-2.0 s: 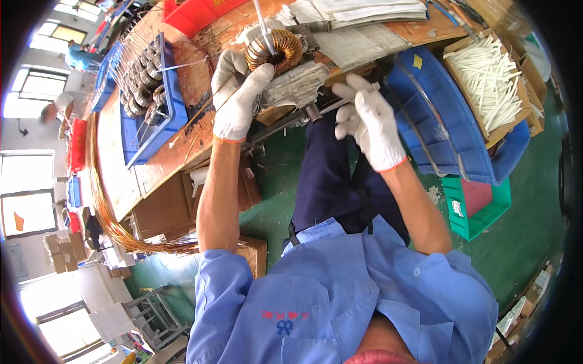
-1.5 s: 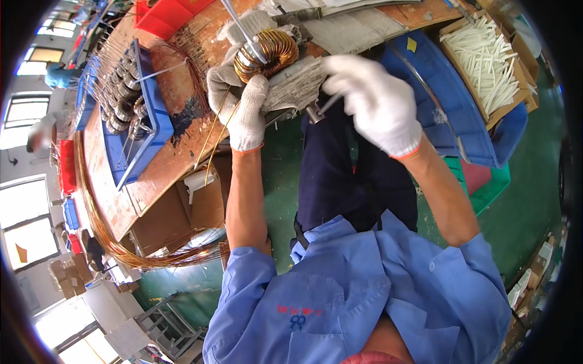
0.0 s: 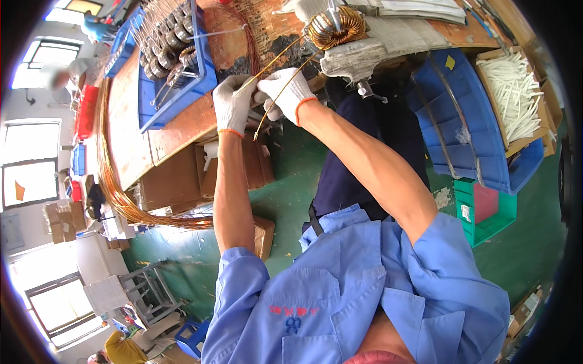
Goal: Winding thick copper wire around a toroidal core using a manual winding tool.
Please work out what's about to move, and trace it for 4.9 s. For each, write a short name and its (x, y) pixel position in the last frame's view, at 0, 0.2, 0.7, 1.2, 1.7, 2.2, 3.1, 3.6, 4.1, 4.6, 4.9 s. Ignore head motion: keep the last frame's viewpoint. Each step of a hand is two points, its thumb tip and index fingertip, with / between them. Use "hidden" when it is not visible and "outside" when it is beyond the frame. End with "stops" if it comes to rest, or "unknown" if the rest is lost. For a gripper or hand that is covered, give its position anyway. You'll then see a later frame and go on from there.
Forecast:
left hand: (254, 77)/(253, 80) (252, 76)/(250, 80) (313, 128)/(316, 126) (376, 191)/(370, 178) (395, 118)/(372, 100) (296, 28)/(317, 23) (327, 48)/(314, 31) (318, 51)/(307, 25) (322, 56)/(312, 17) (328, 54)/(310, 14) (333, 54)/(314, 19)
right hand: (259, 80)/(259, 88) (281, 100)/(281, 109) (337, 154)/(335, 163) (335, 133)/(330, 136) (431, 174)/(423, 168) (395, 100)/(389, 98) (377, 91)/(377, 84) (402, 89)/(399, 83) outside (303, 4)/(296, 1) (367, 28)/(370, 21)

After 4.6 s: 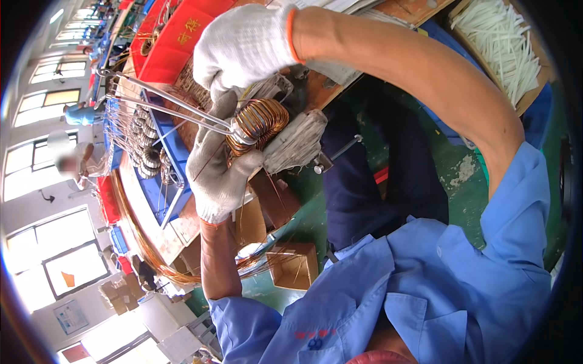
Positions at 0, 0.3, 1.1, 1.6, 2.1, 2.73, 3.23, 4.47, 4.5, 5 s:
copper-wound toroidal coil: (258, 126) (256, 127) (257, 122) (254, 122) (254, 122) (252, 120) (253, 120) (284, 136) (272, 136) (263, 127)
flat tool with cloth-wrapped handle: (285, 44) (285, 44) (279, 24) (407, 127) (311, 185) (305, 173) (306, 182) (319, 67) (313, 66) hidden
left hand: (263, 156)/(232, 103) (267, 154)/(238, 107) (260, 147)/(236, 107) (251, 141)/(232, 104) (253, 142)/(231, 107) (249, 141)/(226, 112) (249, 141)/(230, 115) (263, 130)/(252, 78) (256, 126)/(235, 90) (248, 137)/(242, 100)
right hand: (223, 87)/(217, 85) (301, 76)/(300, 66) (293, 17)/(299, 12) (391, 186)/(384, 176) (346, 230)/(327, 224) (338, 215)/(330, 209) (353, 221)/(326, 225) (358, 76)/(351, 65) (350, 87)/(344, 76) (312, 215)/(305, 193)

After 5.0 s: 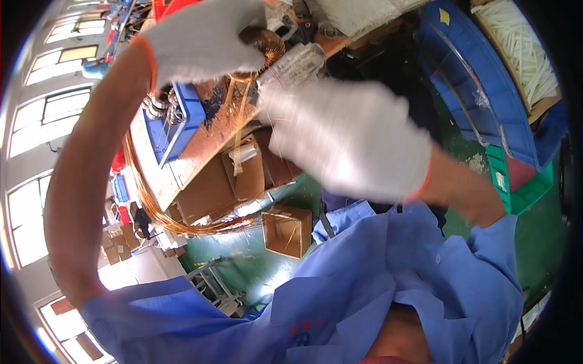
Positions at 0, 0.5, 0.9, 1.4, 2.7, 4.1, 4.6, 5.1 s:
copper-wound toroidal coil: (261, 51) (228, 135) (234, 160) (224, 175) (241, 168) (274, 173) (276, 181) (290, 191)
left hand: (248, 62)/(248, 34) (219, 155)/(210, 121) (228, 182)/(219, 140) (223, 195)/(204, 160) (236, 185)/(215, 146) (268, 187)/(260, 150) (270, 193)/(273, 158) (284, 208)/(295, 161)
right hand: (299, 141)/(295, 118) (274, 170)/(269, 152) (293, 178)/(289, 170) (278, 178)/(270, 170) (296, 169)/(291, 159) (307, 181)/(300, 175) (331, 176)/(308, 173) (355, 156)/(319, 153)

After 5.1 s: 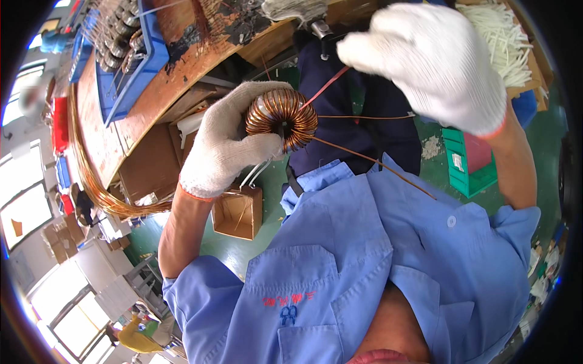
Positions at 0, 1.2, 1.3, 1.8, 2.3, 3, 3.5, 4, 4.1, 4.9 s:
copper-wound toroidal coil: (281, 121) (352, 96) (356, 95) (354, 89) (375, 70) (378, 72) (383, 85) (366, 80) (369, 82) (351, 77)
left hand: (277, 138)/(286, 90) (351, 73)/(360, 67) (357, 73)/(366, 65) (358, 65)/(364, 59) (372, 51)/(378, 46) (385, 75)/(372, 48) (386, 95)/(382, 55) (364, 77)/(352, 47) (372, 87)/(365, 52) (358, 66)/(362, 52)
right hand: (381, 68)/(348, 53) (373, 43)/(364, 39) (369, 50)/(358, 48) (366, 53)/(352, 45) (430, 100)/(441, 76) (416, 112)/(418, 97) (424, 114)/(422, 101) (442, 91)/(436, 93) (449, 75)/(441, 76) (401, 65)/(388, 66)

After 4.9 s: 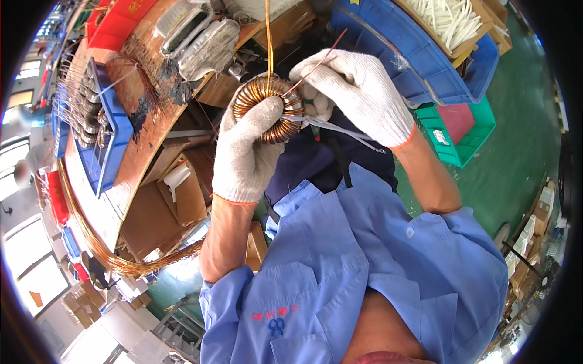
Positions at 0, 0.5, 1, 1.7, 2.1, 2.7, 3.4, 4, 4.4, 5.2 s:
copper-wound toroidal coil: (268, 109) (237, 110) (221, 78) hidden hidden hidden hidden hidden hidden hidden
partly wound toroidal core: hidden hidden hidden (100, 116) (100, 116) (97, 117) (155, 21) (189, 21) (181, 31) (181, 30)
metal vise handle: hidden hidden hidden hidden (248, 84) (248, 84) (248, 84) (251, 85) (208, 108) (264, 71)
left hand: (267, 98)/(274, 81) (185, 106)/(241, 81) (121, 103)/(204, 34) (104, 149)/(105, 136) (93, 162)/(87, 159) (103, 119)/(103, 117) (167, 26)/(166, 14) (202, 29)/(195, 18) (194, 36)/(188, 25) (144, 69)/(146, 53)
right hand: (313, 77)/(306, 81) (371, 27)/(345, 46) (284, 91)/(288, 59) outside outside (329, 24)/(318, 15) outside (263, 100)/(253, 92) (251, 82)/(223, 55) (277, 82)/(276, 65)

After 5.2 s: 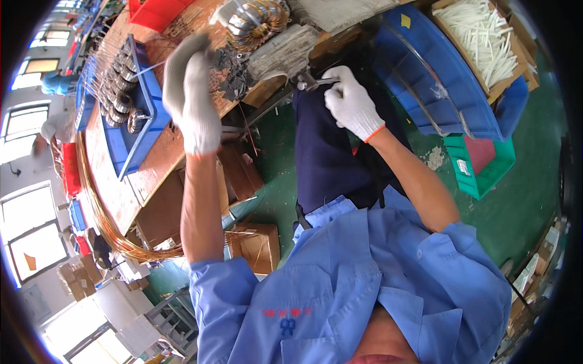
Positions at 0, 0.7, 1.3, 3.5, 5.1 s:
metal vise handle: (321, 82) (289, 106) stops
long thick copper wire strand: hidden hidden (161, 252) (105, 51) (371, 104)
left hand: (208, 56)/(209, 39) (194, 101)/(205, 109) (168, 244)/(169, 251) unknown
right hand: (330, 95)/(331, 78) (286, 169)/(286, 170) (321, 146)/(320, 150) (214, 20)/(221, 22) (531, 86)/(517, 60)

